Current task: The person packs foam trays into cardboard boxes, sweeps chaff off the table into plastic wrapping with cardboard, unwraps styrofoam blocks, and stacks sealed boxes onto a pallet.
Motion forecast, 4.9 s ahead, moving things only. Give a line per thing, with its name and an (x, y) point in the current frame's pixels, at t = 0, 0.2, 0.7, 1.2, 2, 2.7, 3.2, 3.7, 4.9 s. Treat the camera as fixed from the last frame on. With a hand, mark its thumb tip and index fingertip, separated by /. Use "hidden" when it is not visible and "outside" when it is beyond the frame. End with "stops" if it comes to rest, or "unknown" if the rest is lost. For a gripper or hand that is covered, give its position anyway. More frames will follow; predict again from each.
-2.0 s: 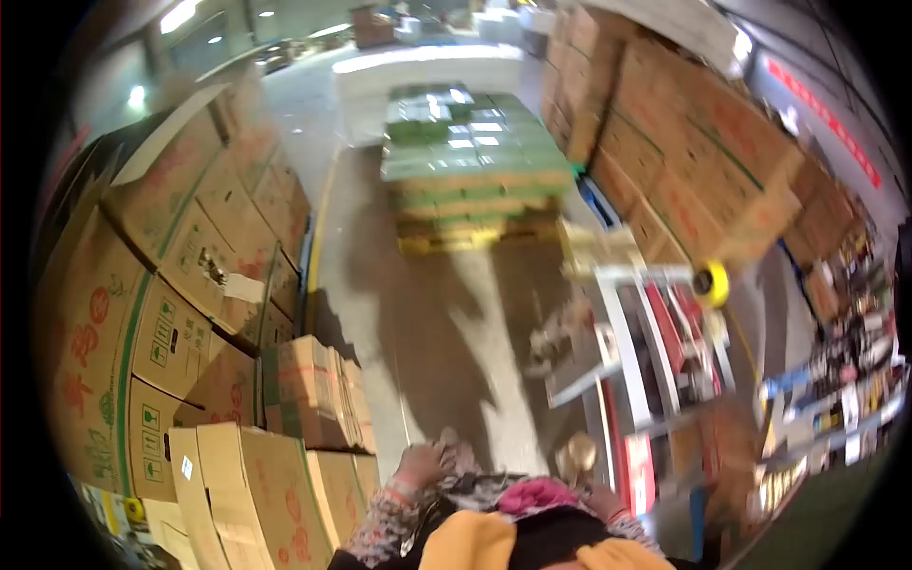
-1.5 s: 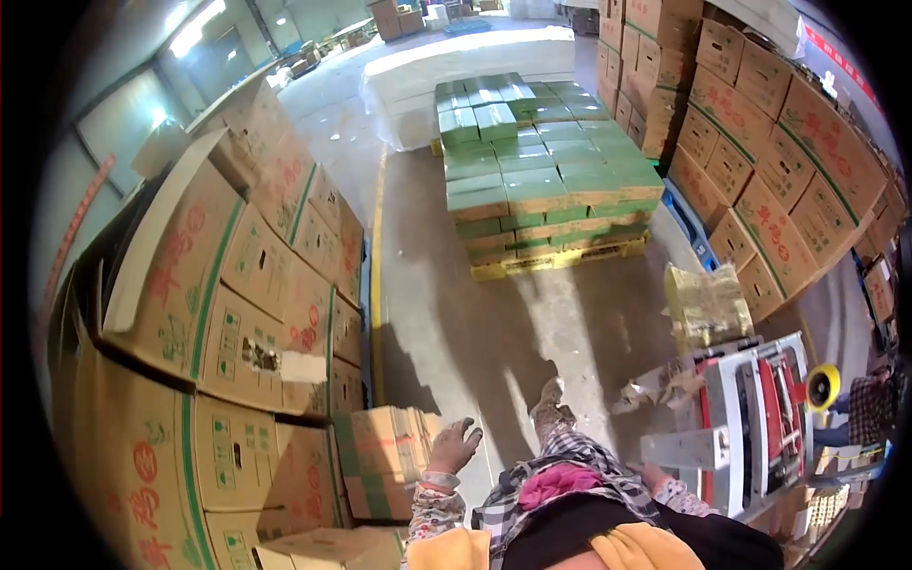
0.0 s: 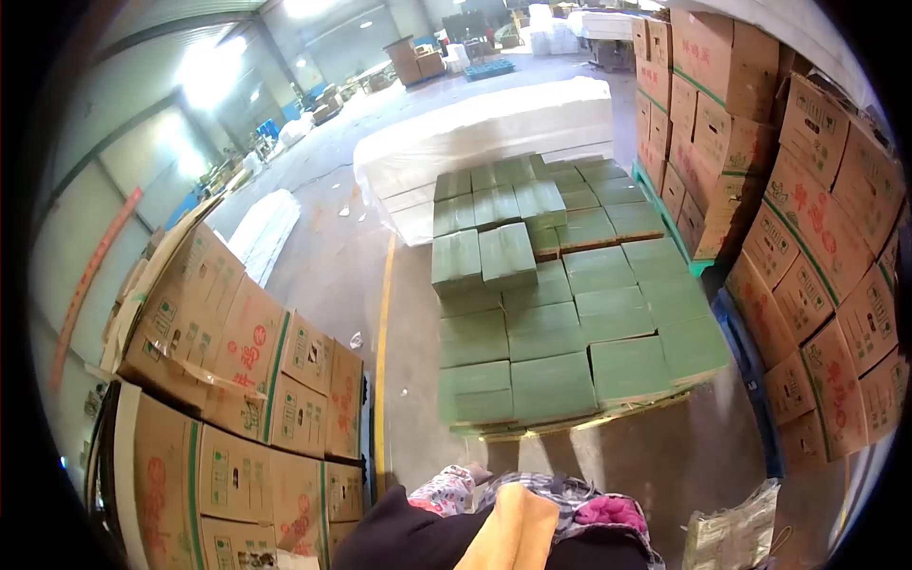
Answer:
green carton: hidden hidden hidden hidden hidden hidden outside outside (707, 380)
left hand: (493, 475)/(485, 473) (517, 490)/(508, 484) (556, 423)/(546, 422) (547, 408)/(537, 411) (561, 413)/(548, 414) (579, 436)/(565, 433) (601, 422)/(596, 423) (618, 424)/(614, 422) (671, 371)/(665, 378)
right hand: (651, 513)/(645, 519) (690, 501)/(686, 507) (668, 478)/(663, 486) (674, 476)/(669, 483) unknown

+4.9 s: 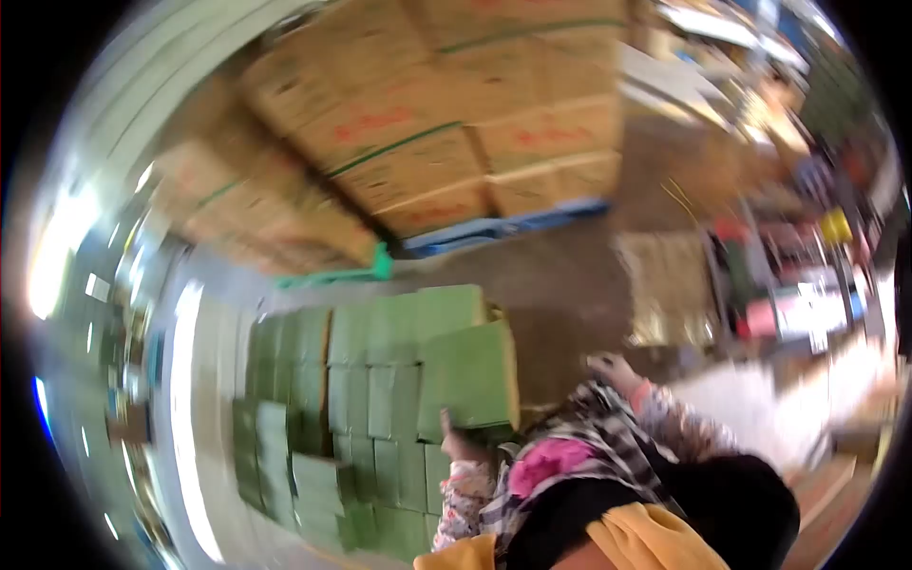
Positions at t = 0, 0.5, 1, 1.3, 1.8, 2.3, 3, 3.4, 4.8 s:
green carton: (467, 378) (493, 376) (415, 536) (371, 564) (372, 545) stops
bluish green carton: (741, 271) (718, 267) (660, 293) (499, 380) (305, 437) stops
teal carton: hidden hidden hidden hidden hidden hidden (711, 276) (687, 317) (460, 533)
left hand: (448, 412)/(458, 405) (474, 418)/(486, 409) (427, 561)/(439, 552) outside (393, 564)/(404, 554) (412, 486)/(425, 483) (695, 273)/(688, 276) (659, 338)/(656, 322) (467, 553)/(476, 540)
right hand: (589, 362)/(586, 363) (723, 328)/(699, 330) (589, 293)/(578, 304) (496, 365)/(496, 372) (320, 405)/(325, 402) (492, 424)/(501, 428) (720, 369)/(712, 373) (704, 392)/(699, 396) (632, 322)/(625, 331)

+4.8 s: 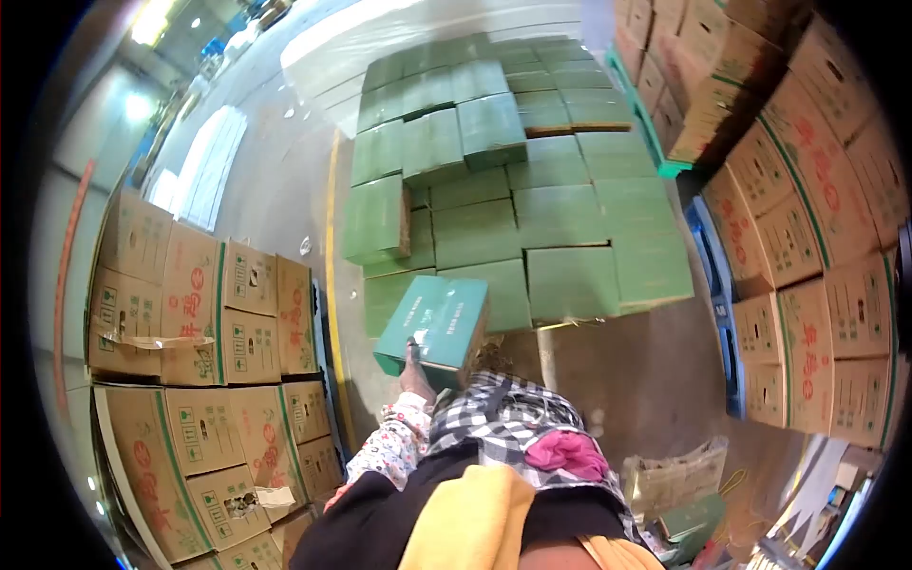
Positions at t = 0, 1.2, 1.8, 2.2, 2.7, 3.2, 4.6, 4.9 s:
teal carton: (432, 328) (431, 200) stops
green carton: (694, 524) (499, 188) stops
green carton: hidden hidden (697, 534) (690, 499) (530, 382) (353, 316) (373, 291) (373, 291)
green carton: hidden hidden hidden (679, 551) (679, 536) (543, 353) (445, 283) (445, 283)
green carton: hidden hidden hidden hidden hidden hidden (687, 541) (650, 427)
left hand: (410, 343)/(423, 345) (473, 262)/(480, 270) (697, 500)/(687, 493) (696, 467)/(686, 462) (477, 400)/(478, 397) (349, 353)/(366, 347) (488, 402)/(473, 372) (444, 368)/(424, 329)
right hand: (665, 475)/(654, 467) (580, 334)/(576, 336) (614, 561)/(612, 551) outside/(629, 548) (671, 548)/(673, 530) (544, 404)/(552, 394) (672, 535)/(676, 520) (640, 463)/(640, 449)

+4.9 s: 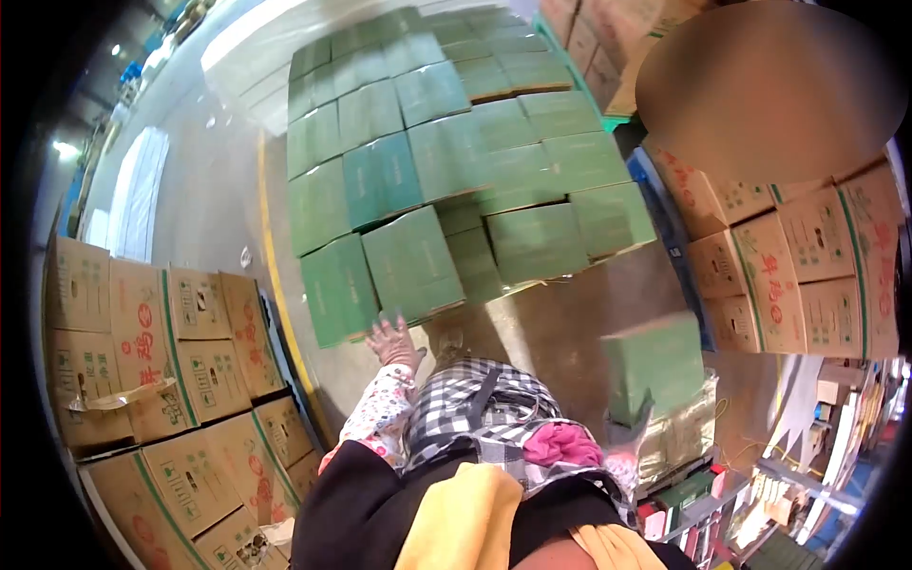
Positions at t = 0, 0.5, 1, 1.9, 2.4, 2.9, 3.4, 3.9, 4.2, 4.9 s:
green carton: (653, 368) (476, 237) (485, 251) stops
green carton: (684, 494) (684, 494) (684, 494) (675, 477) (469, 347) (414, 263) (445, 297) (466, 282) (452, 252) (262, 153)
green carton: hidden hidden hidden hidden hidden hidden (690, 495) (695, 473) (687, 458) (416, 258)
left hand: (427, 352)/(398, 315) (387, 307)/(390, 290) (418, 318)/(400, 309) (576, 423)/(575, 395) (446, 359)/(423, 277) (406, 276)/(378, 216) (421, 290)/(394, 232) (442, 303)/(429, 240) (433, 284)/(408, 222) (225, 165)/(231, 155)
right hand: (650, 405)/(644, 392) (515, 267)/(532, 257) (619, 431)/(604, 426) (650, 475)/(642, 446) (513, 400)/(509, 385) (547, 459)/(536, 466) (574, 472)/(563, 477) (676, 491)/(675, 471) (681, 470)/(675, 455) (390, 293)/(395, 277)

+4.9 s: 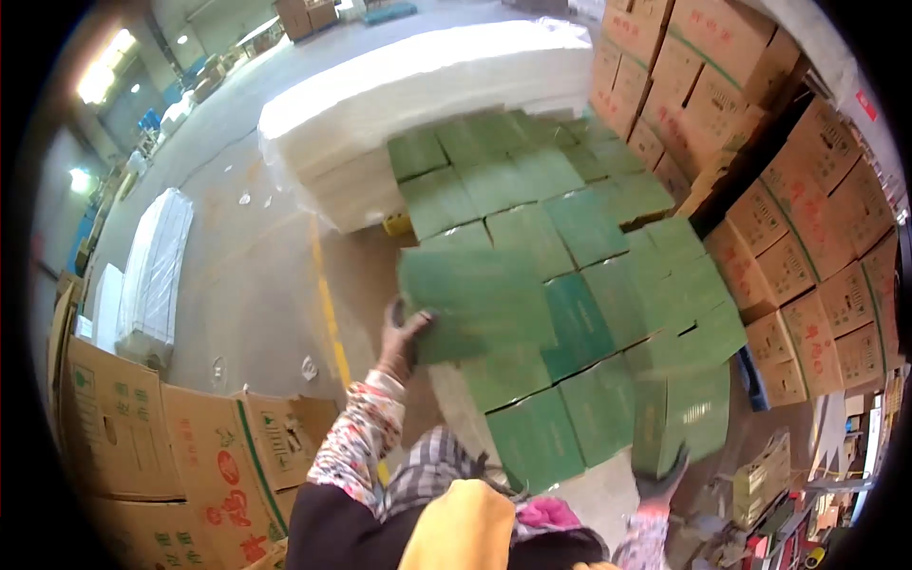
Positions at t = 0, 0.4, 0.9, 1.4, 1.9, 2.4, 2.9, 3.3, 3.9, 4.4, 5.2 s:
green carton: (475, 302) (405, 150) (420, 145) (418, 136) stops
green carton: (681, 416) (528, 160) (490, 125) (482, 118) stops
green carton: hidden hidden hidden (792, 474) (792, 474) (798, 452) (683, 351) (438, 178) (426, 169) stops
green carton: hidden hidden hidden hidden (791, 504) (798, 494) (746, 341) (509, 148) stops
left hand: (429, 317)/(414, 294) (372, 154)/(375, 152) (390, 140)/(397, 149) (455, 255)/(455, 246) (766, 428)/(766, 419) (783, 453)/(778, 433) (645, 396)/(610, 365) (403, 194)/(402, 193) (414, 196)/(386, 197) (710, 417)/(721, 393) (786, 446)/(778, 433)
right hand: (690, 450)/(672, 435) (526, 163)/(516, 164) (467, 133)/(484, 148) (654, 380)/(672, 372) (766, 520)/(759, 516) (784, 504)/(778, 494) (738, 372)/(723, 358) (510, 161)/(504, 164) (467, 208)/(466, 212) (732, 447)/(724, 441) (792, 504)/(782, 498)

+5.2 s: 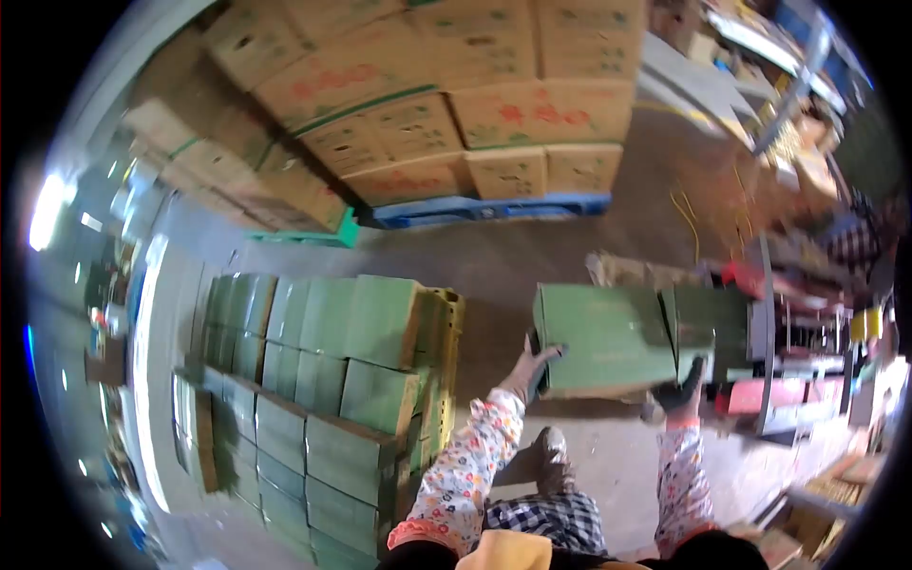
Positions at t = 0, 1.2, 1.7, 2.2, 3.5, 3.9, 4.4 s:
green carton: (603, 339) (216, 482) stops
green carton: (708, 331) (216, 419) stops
green carton: hidden hidden hidden (648, 324) (253, 505) (260, 515) (247, 521)
green carton: hidden hidden hidden (730, 332) (237, 448) (249, 461) (247, 464)
left hand: (560, 350)/(542, 332) (224, 486)/(214, 489) (274, 464)/(262, 453) (553, 340)/(549, 337) (257, 546)/(263, 536) (262, 538)/(265, 535) (255, 537)/(248, 546)
right hand: (706, 360)/(688, 352) (238, 455)/(245, 450) (313, 503)/(322, 495) (710, 396)/(685, 390) (273, 485)/(270, 474) (291, 488)/(277, 482) (275, 502)/(290, 499)

